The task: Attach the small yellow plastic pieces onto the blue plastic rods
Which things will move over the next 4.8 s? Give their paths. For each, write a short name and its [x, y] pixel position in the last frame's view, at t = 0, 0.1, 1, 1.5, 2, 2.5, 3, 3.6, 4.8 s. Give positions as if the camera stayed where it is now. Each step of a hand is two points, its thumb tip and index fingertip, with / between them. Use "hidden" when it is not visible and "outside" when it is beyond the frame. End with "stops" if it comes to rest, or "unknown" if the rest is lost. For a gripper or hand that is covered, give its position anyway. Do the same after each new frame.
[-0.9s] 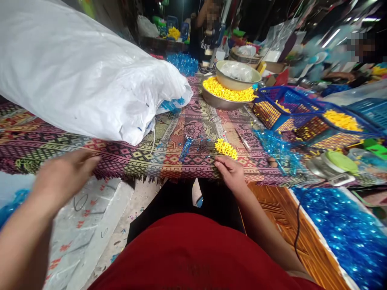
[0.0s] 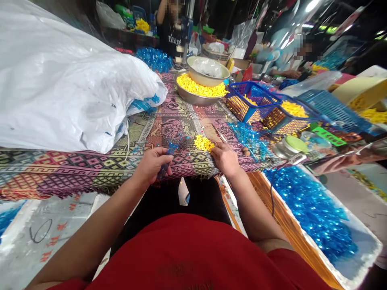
blue plastic rod: [166, 160] [166, 161] [164, 162] [164, 162] [165, 163] [163, 164] [164, 163] [179, 173] [158, 163]
small yellow plastic piece: hidden hidden hidden hidden hidden hidden hidden [182, 161] [160, 152]
left hand: [176, 158]/[172, 157] [175, 159]/[171, 158] [174, 159]/[169, 159] [174, 159]/[170, 159] [173, 159]/[170, 158] [173, 159]/[169, 159] [172, 160]/[170, 158] [186, 173]/[187, 167] [162, 155]/[162, 158]
right hand: [212, 152]/[211, 154] [212, 153]/[210, 154] [210, 152]/[206, 153] [207, 154]/[204, 156] [206, 157]/[206, 160] [205, 157]/[205, 160] [205, 158]/[204, 161] [186, 163]/[183, 165] [187, 153]/[188, 156]

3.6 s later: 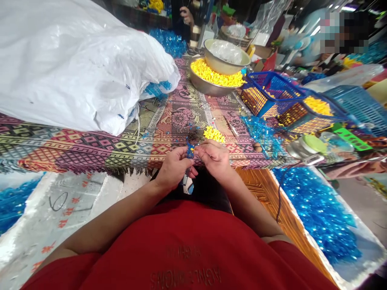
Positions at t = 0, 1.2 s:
blue plastic rod: [189, 160] [168, 150]
small yellow plastic piece: [193, 149] [170, 139]
left hand: [196, 161]/[197, 155] [172, 141]/[172, 145]
right hand: [196, 151]/[194, 153] [196, 142]/[196, 146]

